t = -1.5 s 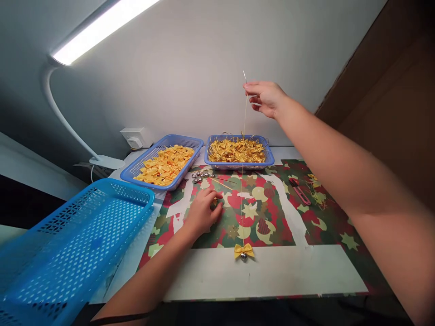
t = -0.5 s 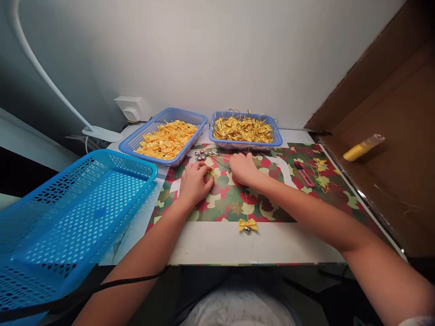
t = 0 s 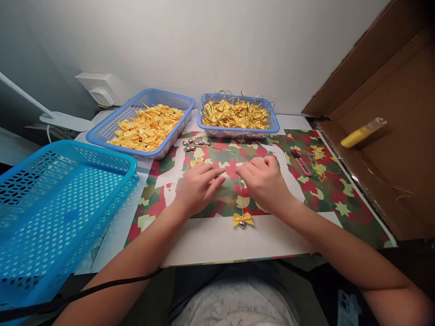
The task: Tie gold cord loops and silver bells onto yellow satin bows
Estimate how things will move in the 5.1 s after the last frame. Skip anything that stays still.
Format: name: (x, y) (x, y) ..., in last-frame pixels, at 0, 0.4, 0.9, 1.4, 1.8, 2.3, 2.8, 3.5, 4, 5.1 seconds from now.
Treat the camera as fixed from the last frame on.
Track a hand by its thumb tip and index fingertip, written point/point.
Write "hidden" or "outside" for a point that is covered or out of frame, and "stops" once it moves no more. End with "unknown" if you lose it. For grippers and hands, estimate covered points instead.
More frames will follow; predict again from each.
gold cord: (231, 169) (232, 178) (234, 176) (237, 179) (235, 184) (238, 187) (238, 196) (243, 197) (243, 197) (240, 201)
left hand: (225, 180)/(227, 175) (223, 181)/(222, 185) (220, 176)/(221, 182) (232, 178)/(228, 183) (232, 180)/(232, 180) (231, 183)/(234, 181) (234, 188)/(237, 189) (237, 191)/(240, 191) (238, 194)/(241, 193) (236, 191)/(237, 194)
right hand: (246, 172)/(239, 176) (248, 177)/(239, 179) (250, 175)/(244, 178) (242, 179)/(246, 182) (241, 182)/(244, 183) (240, 183)/(244, 185) (241, 189)/(243, 198) (242, 190)/(242, 200) (241, 191)/(241, 200) (239, 194)/(239, 197)

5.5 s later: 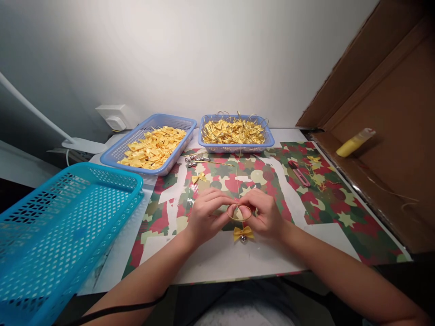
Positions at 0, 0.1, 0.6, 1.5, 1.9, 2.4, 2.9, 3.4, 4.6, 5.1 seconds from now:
yellow satin bow with silver bell: (243, 234) (243, 234) (243, 234) (240, 210) (241, 208) (242, 206) (241, 206) (241, 206) (223, 192) (211, 174)
gold cord: (239, 214) (240, 213) (242, 211) (245, 219) (248, 218) (247, 214) (241, 210) (236, 208) (216, 190) (201, 179)
left hand: (237, 206)/(238, 209) (238, 206)/(239, 209) (236, 206)/(235, 204) (244, 217)/(238, 221) (244, 214)/(240, 218) (246, 214)/(244, 215) (243, 213)/(237, 221) (245, 208)/(237, 217) (231, 192)/(221, 198) (212, 174)/(207, 177)
right hand: (242, 207)/(242, 213) (242, 206)/(241, 214) (243, 205)/(242, 213) (248, 214)/(251, 223) (249, 210)/(249, 218) (245, 207)/(250, 218) (246, 210)/(243, 209) (253, 204)/(253, 214) unknown

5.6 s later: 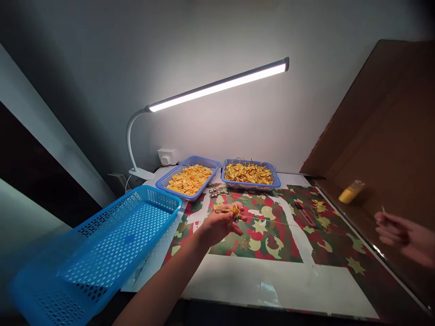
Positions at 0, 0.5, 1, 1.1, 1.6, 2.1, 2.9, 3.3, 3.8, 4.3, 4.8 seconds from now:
yellow satin bow with silver bell: (235, 211) (258, 290) (246, 197) (247, 202) (255, 216) (253, 218) (255, 221) (256, 221) (257, 223) stops
gold cord: (223, 210) (237, 277) (236, 197) (238, 201) (248, 214) (250, 223) (253, 229) stops
sewing needle with yellow thread: hidden (292, 204) (270, 194) (268, 202) (262, 218) (260, 225) stops
left hand: (234, 215)/(235, 213) (254, 288)/(249, 288) (245, 199)/(239, 202) (247, 202)/(242, 204) (256, 214)/(252, 220) (254, 218)/(253, 222) (252, 224)/(256, 223) (253, 223)/(256, 222) (254, 225)/(255, 224) (255, 224)/(255, 226) (256, 224)/(255, 228)

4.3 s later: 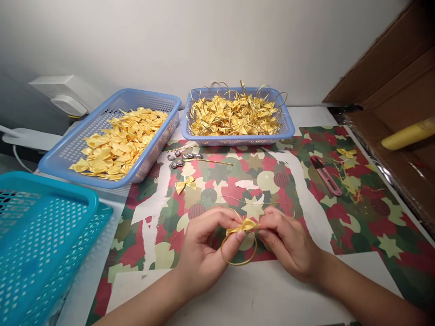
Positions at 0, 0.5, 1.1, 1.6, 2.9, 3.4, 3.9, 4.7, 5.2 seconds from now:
yellow satin bow with silver bell: (247, 226) (247, 228) (248, 232) (250, 237) (250, 236) (250, 233) (250, 236) (247, 222) (249, 223)
gold cord: (239, 247) (239, 248) (230, 235) (233, 228) (235, 225) (234, 226) (232, 225) (240, 233) (246, 242)
sewing needle with yellow thread: (257, 226) (257, 227) hidden hidden hidden hidden hidden (264, 218) hidden
left hand: (243, 231)/(242, 240) (245, 232)/(243, 242) (253, 238)/(238, 245) (253, 241)/(243, 246) (252, 239)/(246, 243) (251, 236)/(245, 241) (250, 237)/(246, 244) (249, 225)/(246, 234) (247, 230)/(248, 234)
right hand: (264, 230)/(259, 237) (263, 230)/(258, 239) (260, 228)/(255, 236) (258, 229)/(256, 237) (254, 233)/(252, 242) (255, 237)/(254, 246) (257, 236)/(251, 246) (272, 219)/(269, 229) (253, 230)/(256, 234)

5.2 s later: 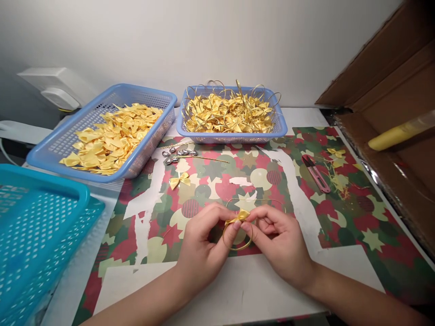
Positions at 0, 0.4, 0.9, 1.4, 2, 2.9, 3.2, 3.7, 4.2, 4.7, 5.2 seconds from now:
yellow satin bow with silver bell: (240, 217) (242, 218) (243, 221) (243, 220) (242, 221) (239, 225) (239, 218) (239, 218) (240, 222) (239, 229) (238, 228)
gold cord: (237, 235) (238, 238) (236, 240) (236, 244) (240, 243) (237, 233) (223, 215) (222, 217) (224, 219) (219, 218) (220, 218)
sewing needle with yellow thread: hidden hidden hidden hidden hidden hidden (254, 227) (250, 219) (250, 221) (250, 224) (249, 224)
left hand: (239, 224)/(239, 228) (240, 225)/(240, 231) (239, 227)/(242, 230) (238, 228)/(242, 231) (236, 228)/(240, 230) (244, 226)/(238, 237) (236, 219)/(229, 229) (235, 218)/(227, 230) (239, 222)/(231, 233) (240, 230)/(233, 237) (238, 229)/(228, 234)
right hand: (244, 223)/(247, 228) (247, 223)/(247, 229) (250, 224)/(248, 231) (250, 225)/(248, 229) (243, 226)/(248, 230) (249, 225)/(247, 223) (264, 227)/(256, 232) (258, 221)/(253, 227) (257, 223)/(253, 229) (256, 225)/(254, 235) (257, 226)/(254, 233)

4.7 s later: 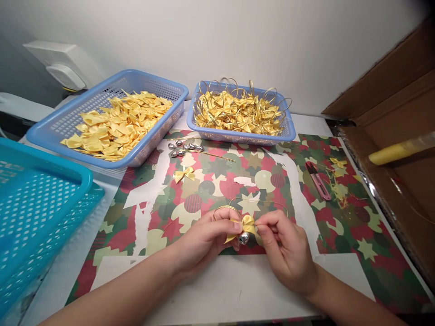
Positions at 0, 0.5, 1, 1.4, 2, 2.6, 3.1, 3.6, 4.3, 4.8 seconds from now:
sewing needle with yellow thread: (255, 224) (254, 224) (253, 224) (251, 227) (251, 225) (251, 223) (249, 223) (248, 221) (246, 221) (243, 216)
left hand: (247, 228)/(239, 234) (244, 227)/(233, 231) (245, 227)/(234, 231) (245, 229)/(235, 232) (241, 230)/(233, 234) (244, 230)/(231, 233) (241, 228)/(229, 235) (243, 226)/(227, 233) (239, 227)/(224, 233) (240, 222)/(225, 234)
right hand: (261, 225)/(259, 234) (262, 226)/(259, 233) (260, 225)/(257, 234) (258, 227)/(254, 234) (261, 226)/(256, 235) (255, 223)/(252, 234) (259, 222)/(253, 231) (252, 220)/(250, 233) (253, 220)/(250, 230) (247, 216)/(245, 228)

